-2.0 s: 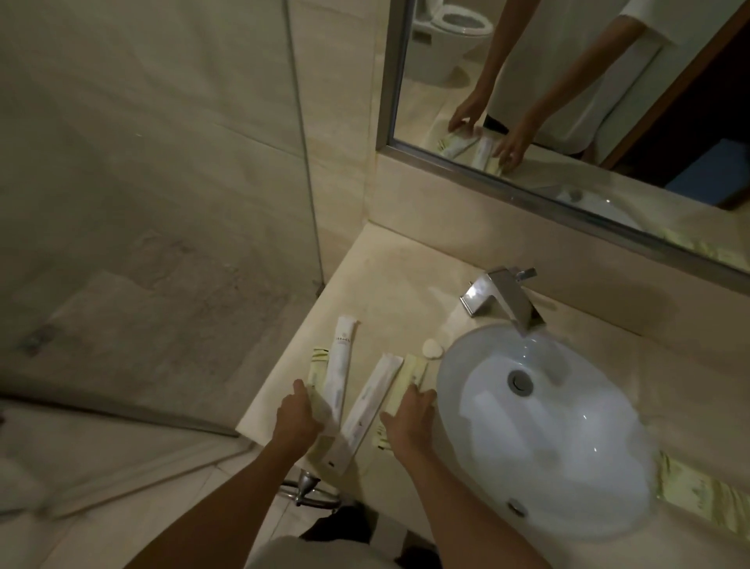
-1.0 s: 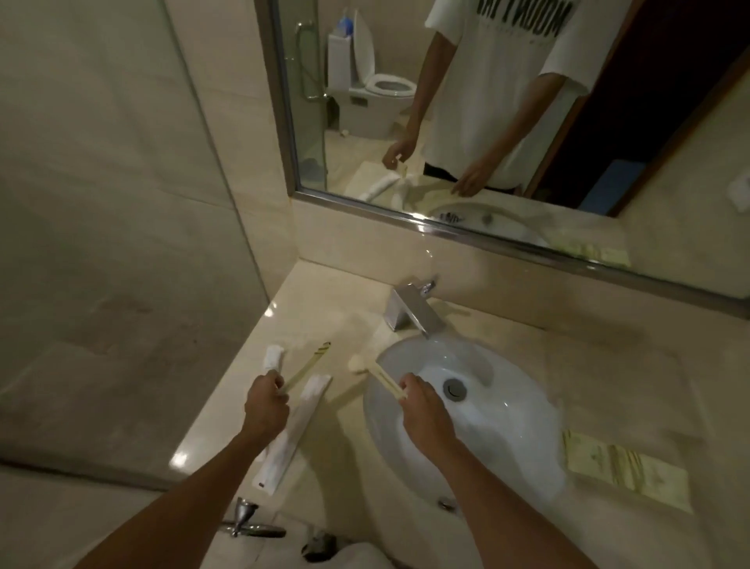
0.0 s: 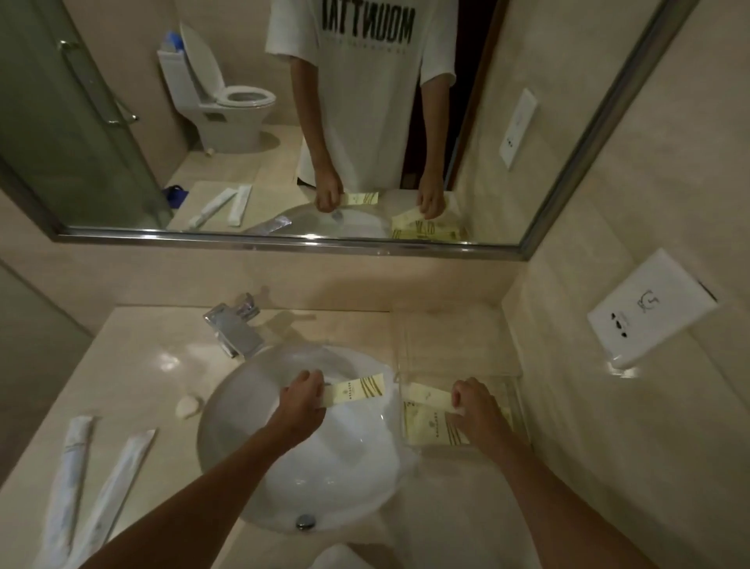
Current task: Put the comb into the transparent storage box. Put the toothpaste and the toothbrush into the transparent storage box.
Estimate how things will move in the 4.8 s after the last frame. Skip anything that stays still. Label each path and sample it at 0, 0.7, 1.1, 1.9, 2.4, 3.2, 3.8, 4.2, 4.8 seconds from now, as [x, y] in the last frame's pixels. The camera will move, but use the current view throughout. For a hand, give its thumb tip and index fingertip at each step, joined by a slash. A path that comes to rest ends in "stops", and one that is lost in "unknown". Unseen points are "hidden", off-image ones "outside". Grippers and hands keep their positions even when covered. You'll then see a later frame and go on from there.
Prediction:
yellow striped comb packet: [349, 391] [371, 372] [374, 375] [460, 386] [466, 384] [462, 386] [435, 395] stops
left hand: [322, 398]/[320, 396] [340, 394]/[342, 382] [342, 399]/[345, 386] [435, 400]/[440, 384] [432, 405]/[443, 388] [417, 395]/[423, 388] [334, 388]/[339, 384] [199, 485]/[198, 466] [101, 520]/[95, 505]
right hand: [457, 422]/[458, 406] [467, 391]/[445, 378] [461, 395]/[443, 386] [503, 385]/[501, 387] [505, 393]/[502, 392] [499, 389]/[498, 390] [432, 372]/[423, 376] [329, 397]/[316, 406] [191, 435]/[190, 447]

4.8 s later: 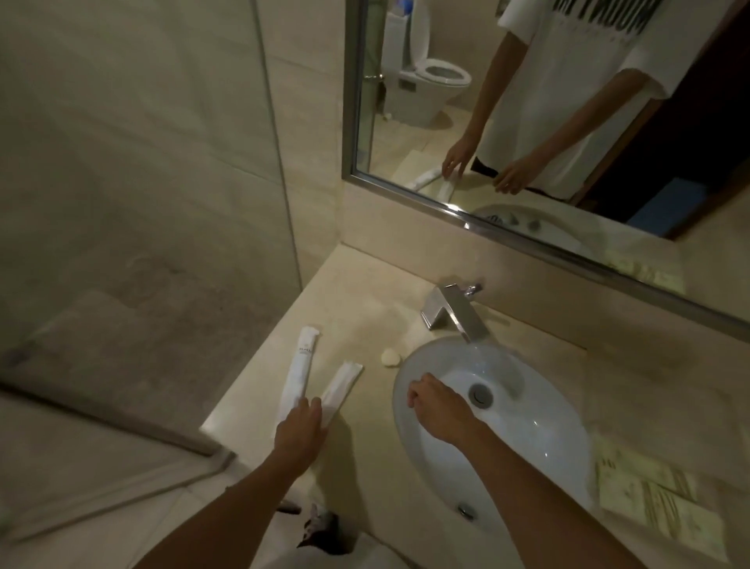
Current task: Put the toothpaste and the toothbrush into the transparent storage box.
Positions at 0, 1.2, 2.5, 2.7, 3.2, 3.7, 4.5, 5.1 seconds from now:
long white printed toothbrush packet: [296, 379] [296, 384] [498, 405] [560, 446] [663, 504] [684, 486] [666, 460] [666, 461]
long white toothbrush packet: [328, 405] [256, 365] [437, 370] [479, 395] [531, 409] [552, 409] [559, 412] [598, 434]
left hand: [325, 423]/[319, 408] [258, 383]/[249, 379] [414, 382]/[413, 371] [463, 404]/[457, 393] [516, 428]/[517, 403] [545, 427]/[543, 408] [551, 422]/[555, 401] [584, 436]/[596, 419]
right hand: [418, 393]/[413, 402] [297, 373]/[299, 354] [490, 423]/[501, 386] [552, 461]/[574, 424] [646, 526]/[647, 494] [679, 516]/[673, 483] [670, 500]/[659, 470] [674, 495]/[673, 481]

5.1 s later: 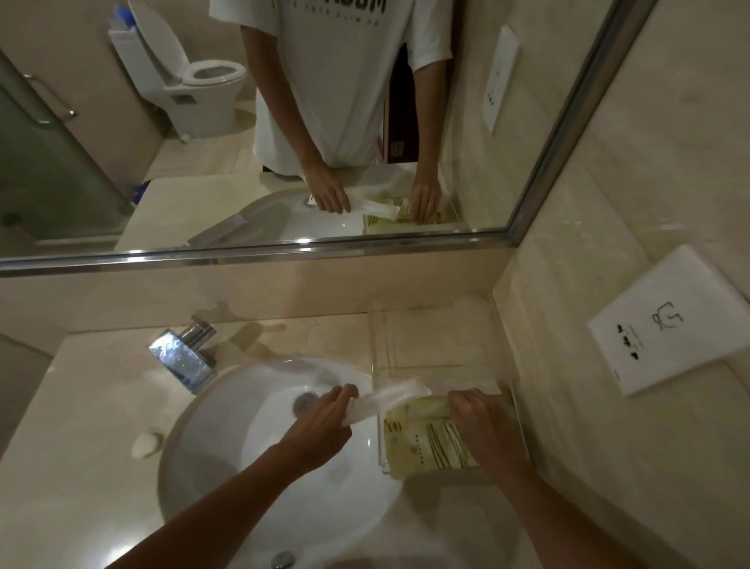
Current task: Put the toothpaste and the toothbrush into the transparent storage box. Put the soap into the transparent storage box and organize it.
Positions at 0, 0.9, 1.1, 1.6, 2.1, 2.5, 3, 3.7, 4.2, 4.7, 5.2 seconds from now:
long white toothbrush packet: [377, 402] [446, 394] [453, 391] [447, 382] [438, 382] stops
small round white soap: [146, 445] [146, 445] [146, 445] [146, 445] [146, 445] [146, 445] [146, 445] [142, 448] [171, 445] [314, 437] [448, 431]
left hand: [347, 423]/[356, 396] [420, 405]/[437, 389] [423, 404]/[442, 387] [417, 393]/[429, 384] [403, 393]/[408, 379] [310, 400]/[314, 390] [172, 462]/[177, 453] [88, 494]/[87, 469] [116, 497]/[113, 470] [252, 454]/[251, 422] [345, 447]/[342, 426]
right hand: [459, 421]/[453, 409] [500, 396]/[499, 399] [503, 397]/[501, 405] [491, 395]/[493, 402] [481, 395]/[484, 401] [416, 394]/[412, 389] [263, 430]/[264, 432] [143, 454]/[126, 440] [166, 452]/[158, 433] [303, 448]/[305, 420] [438, 448]/[451, 418]

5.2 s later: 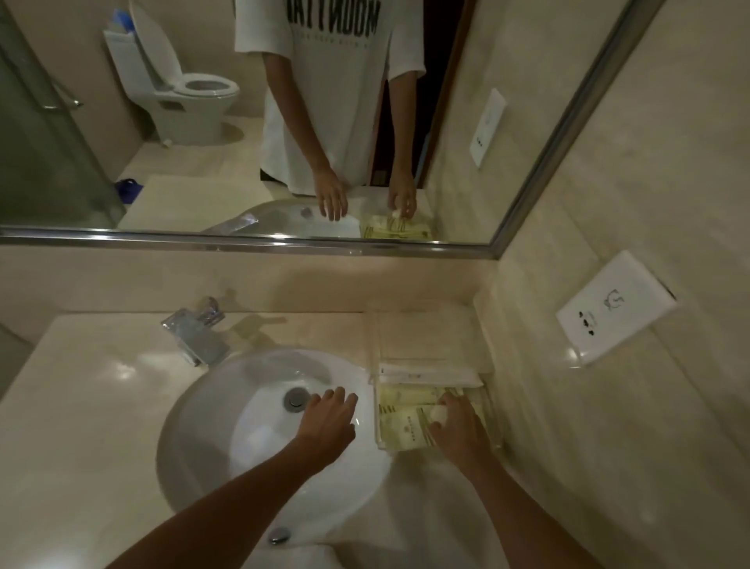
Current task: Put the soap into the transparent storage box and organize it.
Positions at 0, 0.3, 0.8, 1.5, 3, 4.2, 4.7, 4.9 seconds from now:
small round white soap: [437, 413] [467, 397] [457, 389] [469, 389] hidden hidden hidden hidden
left hand: [351, 420]/[347, 403] [371, 406]/[370, 387] [375, 399]/[376, 381] [375, 398]/[376, 383] [409, 430]/[409, 398] [415, 443]/[428, 411] [417, 410]/[408, 386] [414, 408]/[402, 384]
right hand: [430, 424]/[441, 400] [456, 404]/[466, 393] [446, 393]/[456, 388] [461, 391]/[474, 384] [451, 426]/[453, 404] [459, 432]/[458, 398] [442, 405]/[444, 380] [448, 403]/[452, 379]

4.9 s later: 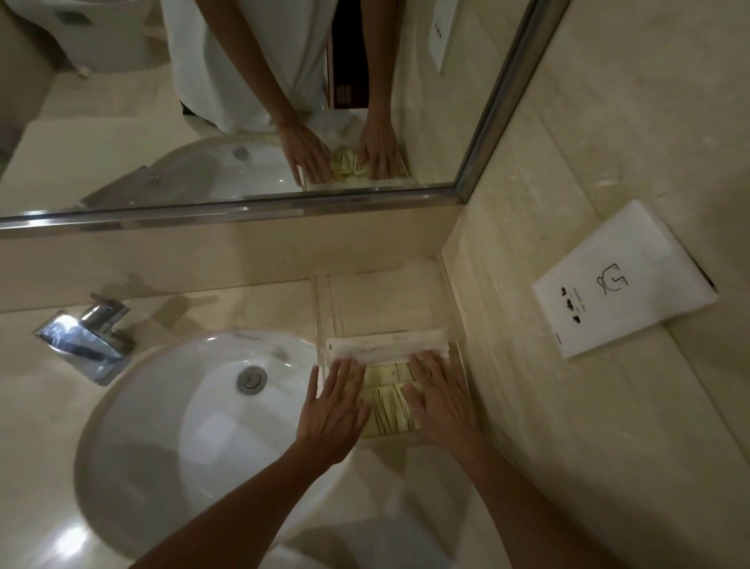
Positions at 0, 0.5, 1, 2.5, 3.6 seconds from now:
transparent storage box drawer: [391, 394] [392, 395] [393, 395] [391, 364] [384, 314]
left hand: [366, 398]/[355, 367] [375, 410]/[366, 383] [373, 431]/[377, 390] [342, 434]/[367, 395] [331, 373]/[347, 339]
right hand: [408, 385]/[414, 354] [397, 390]/[398, 366] [411, 409]/[415, 373] [429, 420]/[416, 381] [421, 356]/[419, 335]

